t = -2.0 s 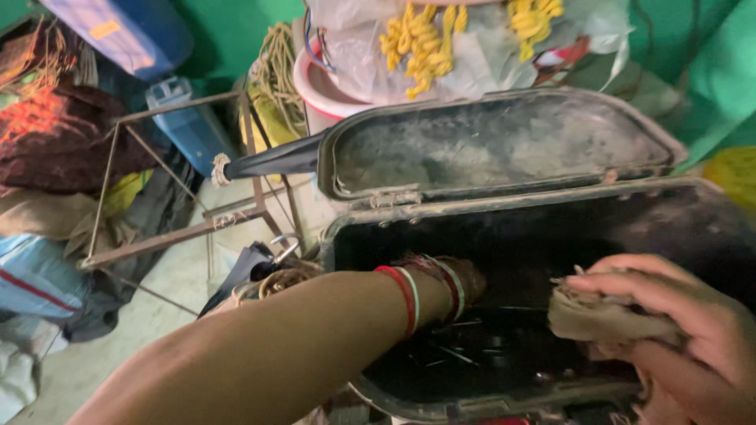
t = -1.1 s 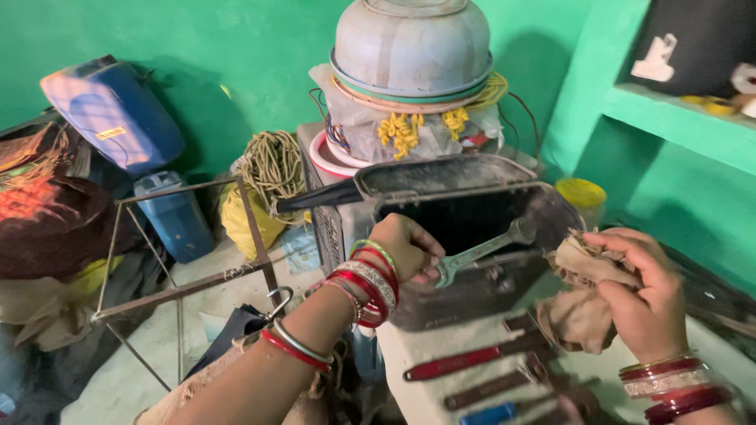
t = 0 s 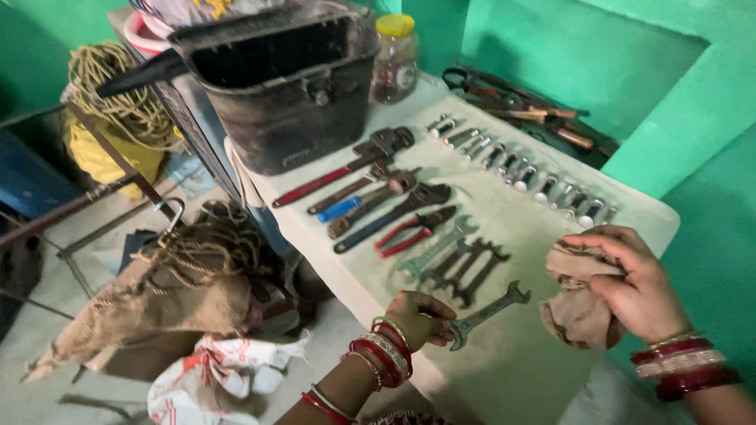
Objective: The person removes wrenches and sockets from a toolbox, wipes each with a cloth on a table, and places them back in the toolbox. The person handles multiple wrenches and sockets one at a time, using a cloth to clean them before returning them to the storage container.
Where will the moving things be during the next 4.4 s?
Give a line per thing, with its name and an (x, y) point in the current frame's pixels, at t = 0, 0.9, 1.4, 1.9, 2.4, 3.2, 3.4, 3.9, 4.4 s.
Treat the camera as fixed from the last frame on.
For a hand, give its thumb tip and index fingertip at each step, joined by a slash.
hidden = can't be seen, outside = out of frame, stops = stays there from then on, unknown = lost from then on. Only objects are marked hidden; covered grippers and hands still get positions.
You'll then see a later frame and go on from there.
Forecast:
silver double open-ended wrench: (489, 312) (492, 322) (486, 327) (490, 326) (489, 325) (503, 310) (490, 321) stops
beige cleaning cloth: (579, 297) (517, 297) (510, 308) (511, 310) (513, 307) (550, 340) (520, 299) stops
left hand: (444, 324)/(448, 317) (478, 359)/(462, 330) stops
right hand: (598, 283)/(572, 240) (522, 307)/(515, 291) (514, 315)/(505, 311) (515, 315)/(505, 316) (518, 312)/(508, 310) (493, 335)/(482, 329) (531, 306)/(518, 300) (520, 305)/(516, 298) (520, 299)/(517, 289)

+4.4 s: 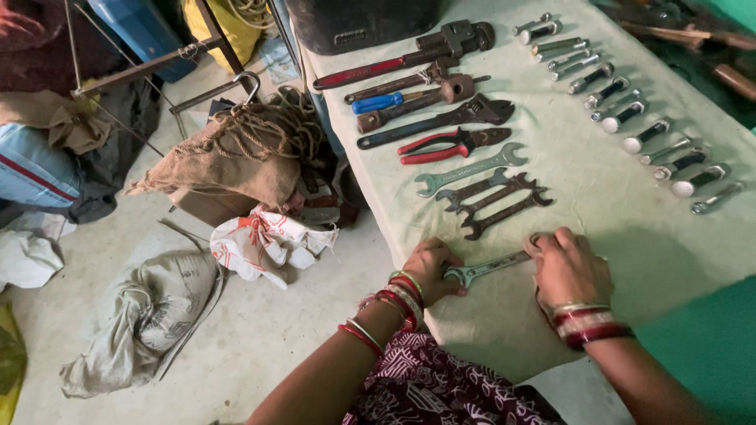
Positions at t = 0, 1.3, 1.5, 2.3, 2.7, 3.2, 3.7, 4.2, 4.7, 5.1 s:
beige cleaning cloth: (536, 250) (562, 310) (553, 316) (536, 308) (543, 314) (543, 318) (539, 314) (541, 312) (538, 307) (532, 298)
left hand: (463, 294)/(459, 267) (449, 299)/(441, 267) (449, 299)/(441, 272) (449, 309)/(439, 279) (450, 308)/(440, 278) (448, 307)/(440, 278) (447, 305)/(439, 277) (448, 304)/(438, 276) (444, 303)/(436, 270) (462, 346)/(437, 281)
right hand: (539, 255)/(540, 244) (479, 284)/(476, 265) (468, 304)/(466, 291) (457, 281)/(455, 275) (463, 295)/(462, 288) (462, 300)/(463, 294) (458, 294)/(457, 287) (460, 291)/(458, 284) (457, 284)/(454, 279) (452, 284)/(451, 275)

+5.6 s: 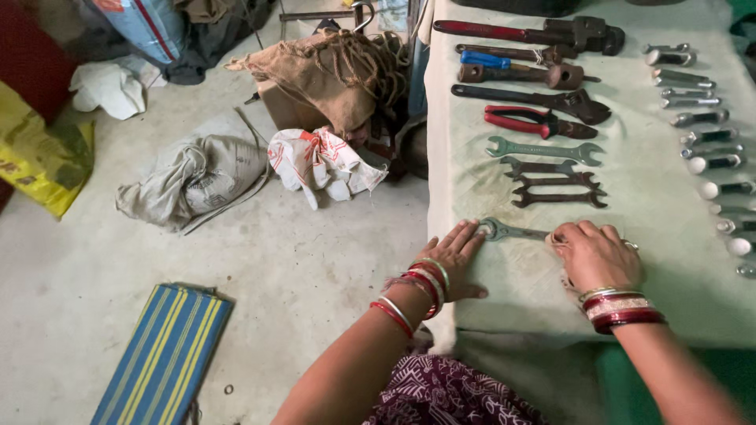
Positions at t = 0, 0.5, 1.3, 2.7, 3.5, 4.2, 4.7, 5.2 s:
silver double open-ended wrench: (532, 235) (514, 227) (499, 229) (498, 222) (513, 243) (502, 248) (501, 248) (517, 239)
beige cleaning cloth: (560, 250) (539, 245) (510, 237) hidden (551, 268) (541, 276) (529, 278) (540, 272)
left hand: (487, 296)/(482, 229) (501, 293)/(477, 226) (490, 250)/(486, 215) (464, 238)/(463, 212) (476, 269)/(472, 237) (473, 273)/(468, 244) (472, 274)/(466, 243) (470, 275)/(465, 225)
right hand: (556, 248)/(557, 239) (514, 234)/(514, 233) (514, 231)/(513, 229) (509, 224)/(512, 221) (551, 245)/(554, 237) (529, 247)/(527, 239) (518, 246)/(515, 243) (479, 252)/(476, 248)

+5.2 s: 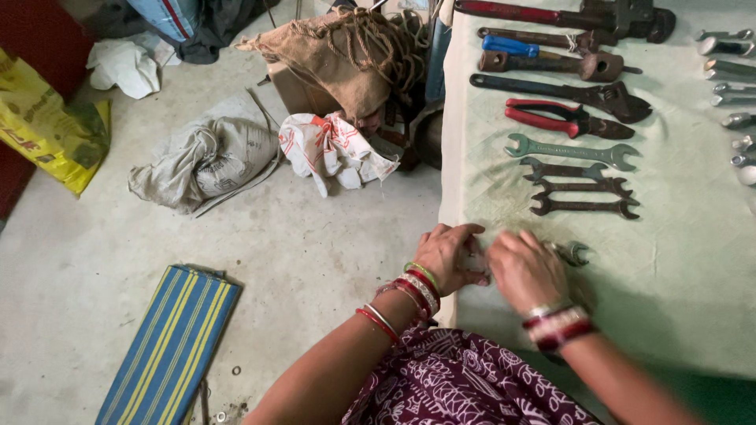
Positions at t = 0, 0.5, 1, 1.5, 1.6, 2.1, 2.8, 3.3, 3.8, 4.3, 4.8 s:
silver double open-ended wrench: (537, 251) (528, 255) (528, 255) (528, 257) (524, 258) stops
beige cleaning cloth: (561, 288) (574, 282) (571, 281) (539, 246) (542, 303) (580, 295) (641, 301) (634, 298) (615, 290) (626, 283) (614, 290)
left hand: (484, 287)/(480, 232) (484, 285)/(480, 230) (485, 285)/(481, 229) (484, 285)/(482, 229) (485, 286)/(482, 230) (477, 287)/(474, 230) (476, 283)/(480, 247) stops
right hand: (495, 262)/(491, 257) (495, 245)/(495, 245) (496, 262)/(493, 260) (507, 280)/(502, 278) (520, 282)/(513, 276) (635, 254)/(605, 242) (572, 254)/(573, 247) (555, 261)/(551, 253) (538, 262)/(524, 255) (565, 261)/(556, 259) (548, 260)/(535, 258)

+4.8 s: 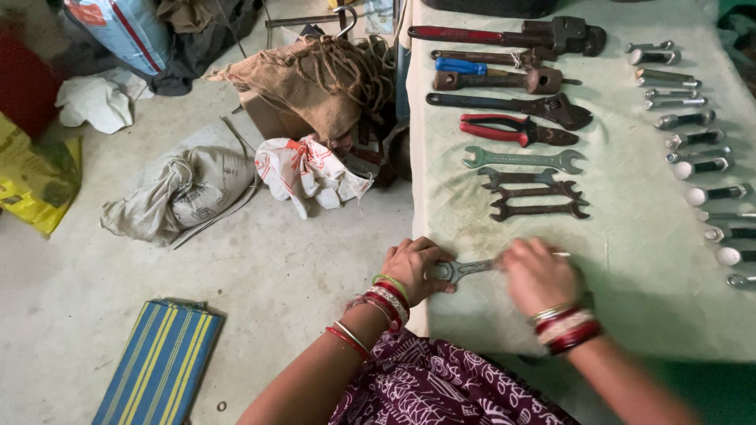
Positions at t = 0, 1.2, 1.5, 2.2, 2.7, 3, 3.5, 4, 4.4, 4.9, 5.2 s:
silver double open-ended wrench: (486, 266) (496, 259) (498, 260) (497, 258) (500, 254) (494, 257) (498, 256) (489, 260) (491, 259) (484, 259) (481, 261)
beige cleaning cloth: (575, 289) (607, 274) (551, 245) (599, 288) (563, 297) (537, 244) (562, 291) (591, 280) (568, 307) (568, 281) (559, 289)
right hand: (515, 266)/(503, 264) (536, 252)/(548, 249) (543, 251)/(545, 247) (529, 254)/(530, 254) (493, 269)/(484, 263) (538, 249)/(537, 246) (489, 271)/(480, 264) (524, 258)/(521, 254) (497, 269)/(488, 265) stops

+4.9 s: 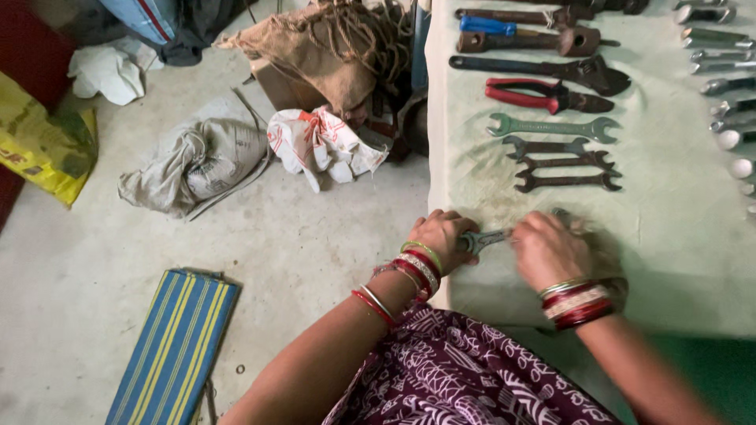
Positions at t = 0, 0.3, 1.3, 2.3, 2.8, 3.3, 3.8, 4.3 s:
silver double open-ended wrench: (508, 234) (505, 236) (526, 233) (513, 241) (486, 237) (481, 230) (510, 238) (471, 223)
beige cleaning cloth: (599, 257) (589, 266) (603, 254) (545, 245) (492, 237) (569, 314) (576, 295) (484, 224)
left hand: (473, 264)/(475, 233) (474, 265)/(476, 232) (480, 235)/(489, 224) (469, 252)/(481, 225) (470, 252)/(478, 225) (472, 250)/(477, 221) (471, 250)/(478, 220) (469, 246)/(471, 215)
right hand: (522, 241)/(517, 237) (517, 242)/(512, 240) (603, 230)/(610, 226) (563, 261)/(544, 252) (511, 248)/(496, 244) (512, 243)/(494, 240) (550, 247)/(529, 247) (505, 234)/(490, 234)

